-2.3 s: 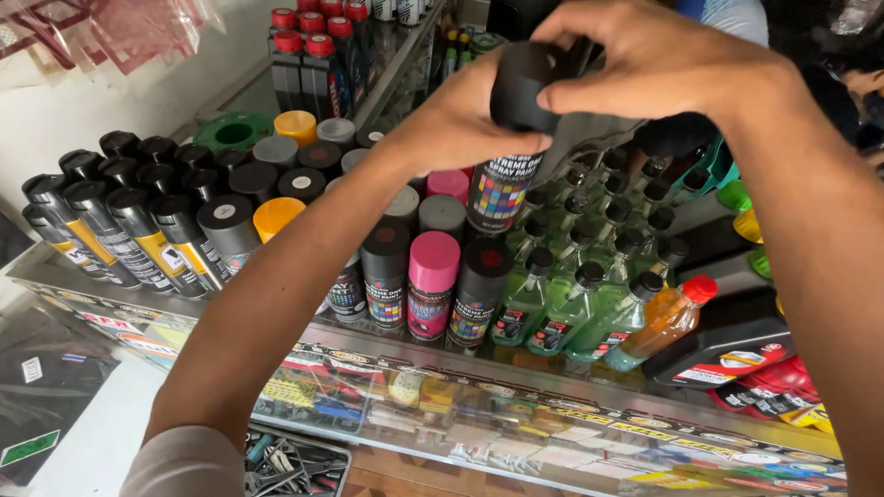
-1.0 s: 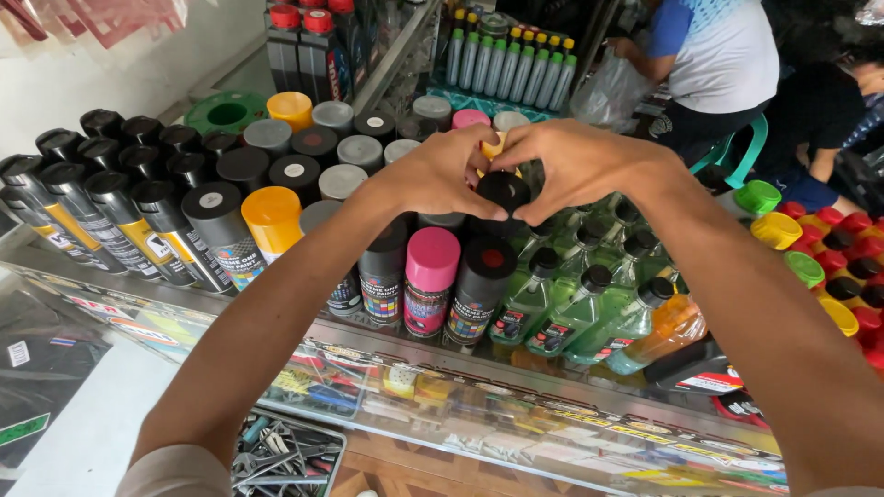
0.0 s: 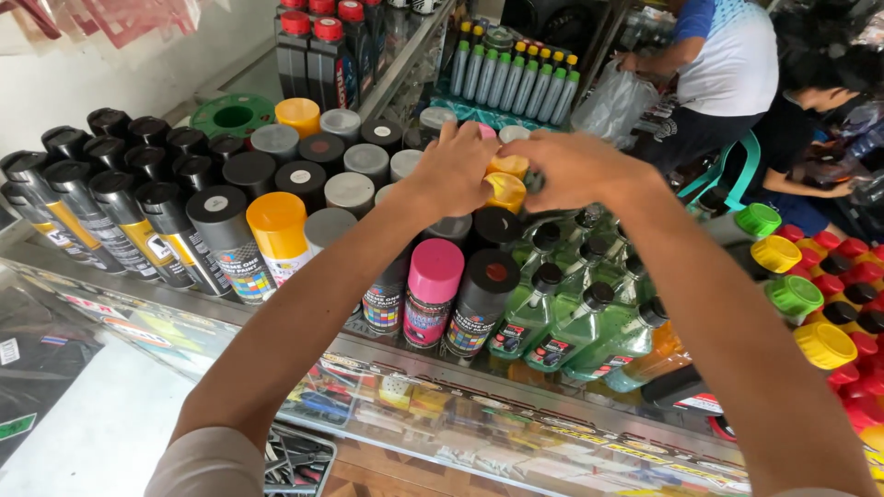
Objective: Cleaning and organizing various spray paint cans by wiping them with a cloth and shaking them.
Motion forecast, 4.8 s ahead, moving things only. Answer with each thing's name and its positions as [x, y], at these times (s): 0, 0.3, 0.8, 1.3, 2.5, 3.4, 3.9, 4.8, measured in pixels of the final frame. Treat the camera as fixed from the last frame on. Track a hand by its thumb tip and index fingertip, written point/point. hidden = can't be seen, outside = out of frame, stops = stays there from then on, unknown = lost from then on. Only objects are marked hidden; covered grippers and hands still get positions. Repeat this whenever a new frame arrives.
yellow-capped white spray paint can: [503, 192] [504, 190] [513, 169] [617, 150] outside outside outside outside
small dark wiping cloth: [535, 179] hidden hidden hidden outside outside outside outside
left hand: [492, 186]/[490, 155] [496, 202]/[480, 179] [514, 186]/[506, 149] [632, 201]/[631, 53] [492, 493]/[498, 478] outside/[457, 493] outside/[455, 488] outside/[458, 486]
right hand: [532, 203]/[505, 157] [519, 216]/[496, 180] [547, 182]/[521, 146] [692, 169]/[662, 77] outside outside outside outside

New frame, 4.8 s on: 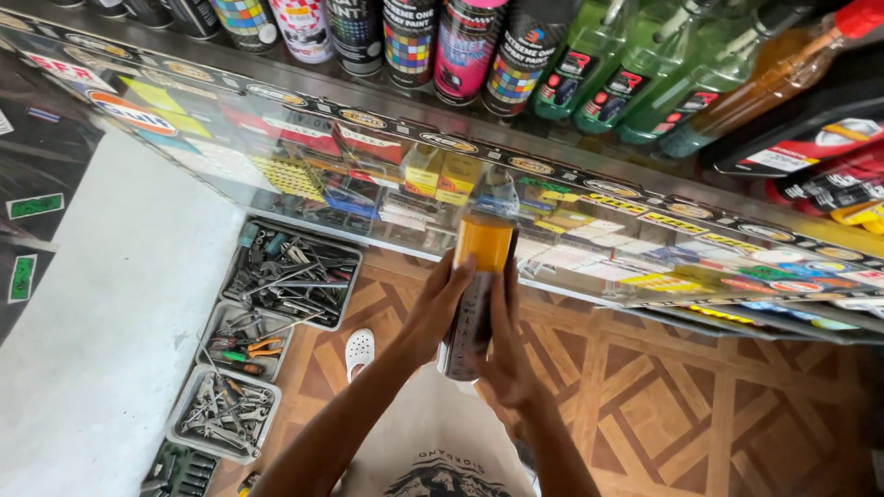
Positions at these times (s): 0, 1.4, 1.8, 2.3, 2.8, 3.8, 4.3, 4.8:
yellow-capped white spray paint can: [475, 295] [462, 301] [455, 283] [465, 286] [471, 292] [426, 280] [425, 285] [463, 327]
small dark wiping cloth: [507, 276] [486, 341] [470, 330] [472, 334] [487, 300] [453, 377] [456, 384] [453, 253]
left hand: [469, 263]/[484, 254] [476, 286]/[467, 265] [440, 266]/[457, 256] [466, 280]/[475, 267] [459, 281]/[479, 268] [444, 303]/[418, 251] [442, 309]/[422, 257] [467, 359]/[475, 300]
right hand: [464, 348]/[495, 275] [446, 404]/[488, 321] [431, 395]/[465, 308] [446, 371]/[482, 284] [464, 342]/[504, 258] [479, 373]/[454, 343] [481, 378]/[453, 366] [487, 300]/[473, 239]

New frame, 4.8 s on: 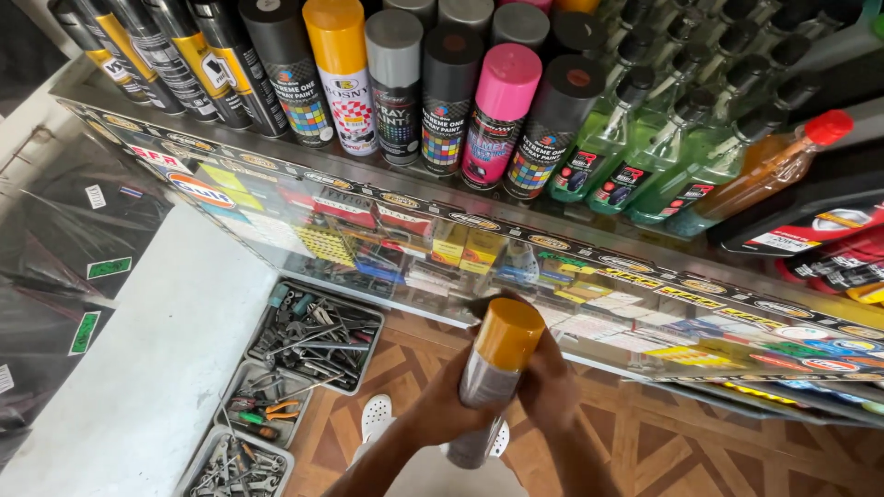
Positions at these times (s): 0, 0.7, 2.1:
yellow-capped white spray paint can: [490, 380] [482, 379] [507, 349]
small dark wiping cloth: [483, 308] [495, 336] hidden
left hand: [494, 412]/[502, 354] [477, 431]/[480, 355] [505, 373]/[514, 329]
right hand: [514, 353]/[501, 295] [491, 367]/[490, 346] [489, 448]/[487, 384]

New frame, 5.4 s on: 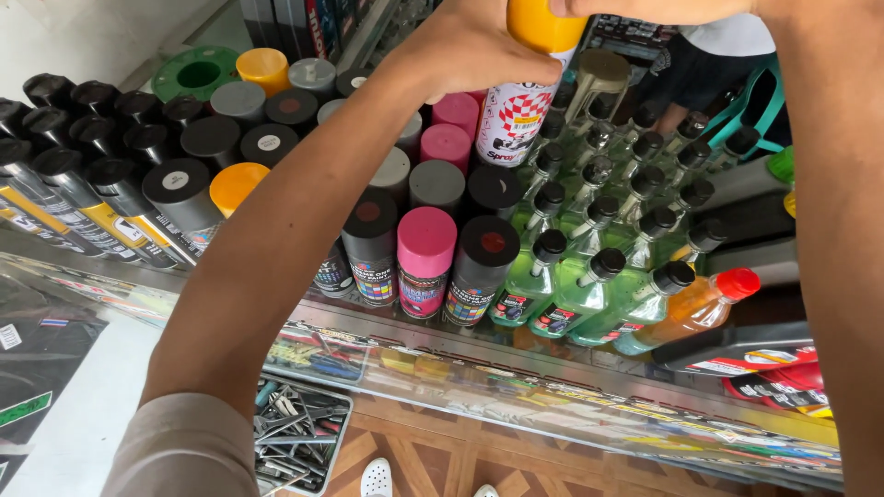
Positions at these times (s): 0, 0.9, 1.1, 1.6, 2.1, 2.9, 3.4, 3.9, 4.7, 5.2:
yellow-capped white spray paint can: [526, 80] [504, 115] [502, 131] [496, 144] [501, 150] [501, 150] [501, 150] [501, 150] [501, 150] hidden
yellow-capped white spray paint can: [501, 112] [501, 112] [501, 112] [501, 112] [501, 112] [508, 91] [494, 134] [467, 218] [460, 475] outside
small dark wiping cloth: hidden [540, 65] [529, 97] [519, 117] [525, 96] [536, 60] [602, 122] [755, 266] hidden hidden
left hand: [548, 79]/[552, 30] [499, 133]/[494, 93] [491, 135]/[490, 85] [485, 147]/[478, 111] [488, 141]/[485, 113] [483, 144]/[483, 136] [521, 132]/[499, 74] [452, 391]/[441, 248] outside/[470, 465] outside

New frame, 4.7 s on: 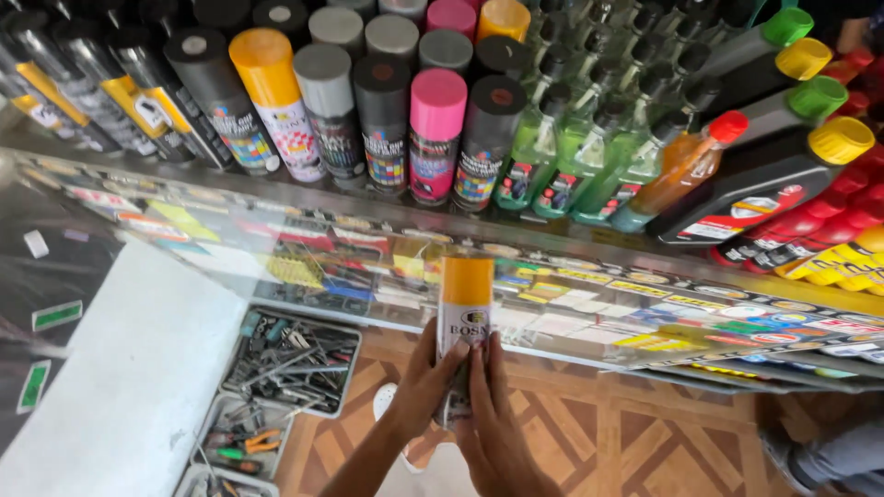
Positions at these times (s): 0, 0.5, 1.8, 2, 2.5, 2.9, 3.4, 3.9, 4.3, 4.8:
yellow-capped white spray paint can: [463, 338] [503, 406] [442, 445] [417, 422] [430, 432] [449, 455] [446, 444] [453, 450] [416, 431] [409, 444]
small dark wiping cloth: hidden hidden [451, 405] [444, 419] [425, 453] [470, 432] [475, 437] [488, 432] [450, 492] outside
left hand: [463, 348]/[471, 318] [454, 401]/[499, 385] [412, 422]/[457, 404] [379, 407]/[439, 393] [418, 426]/[441, 392] [443, 441]/[459, 404] [446, 442]/[451, 391] [442, 447]/[459, 405] [412, 431]/[426, 390] [409, 441]/[422, 404]
right hand: [462, 413]/[477, 348] outside/[493, 440] [428, 478]/[455, 395] outside/[404, 478] outside/[430, 443] [444, 493]/[468, 404] outside/[471, 418] outside/[482, 428] outside/[454, 475] outside/[422, 496]

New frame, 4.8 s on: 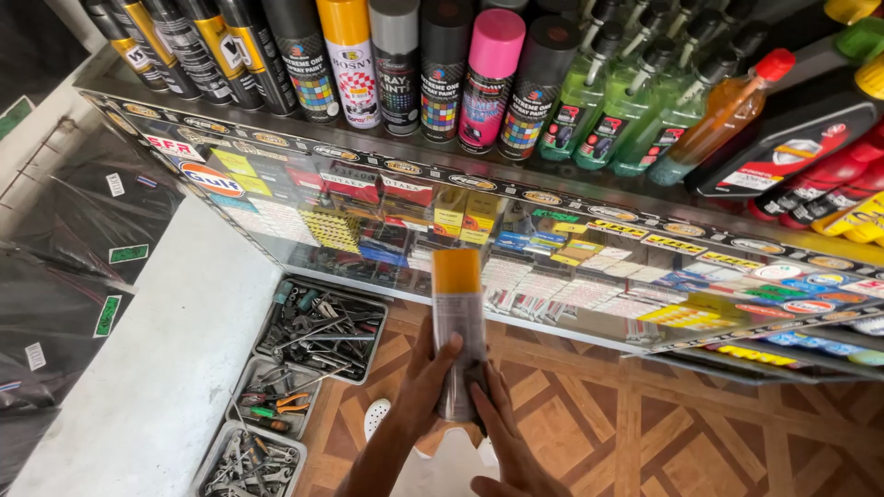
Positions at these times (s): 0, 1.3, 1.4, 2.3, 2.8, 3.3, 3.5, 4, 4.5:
yellow-capped white spray paint can: [459, 334] [478, 358] [478, 350] [464, 337] [436, 321] [439, 317] [445, 332] [486, 390] [477, 387]
small dark wiping cloth: [477, 387] [511, 331] [507, 311] [493, 338] [491, 369] [476, 400] [490, 405] [461, 316] hidden
left hand: [456, 339]/[466, 317] [468, 351]/[480, 332] [462, 346]/[482, 328] [452, 337]/[467, 338] [445, 323]/[441, 311] [466, 331]/[448, 312] [473, 349]/[453, 324] [493, 415]/[504, 381] [486, 423]/[482, 375]
right hand: [470, 472]/[467, 384] [484, 405]/[503, 325] [473, 404]/[490, 315] [485, 401]/[485, 322] [502, 405]/[475, 337] [524, 410]/[467, 366] [512, 406]/[482, 384] [510, 367]/[486, 320] [466, 395]/[481, 343]

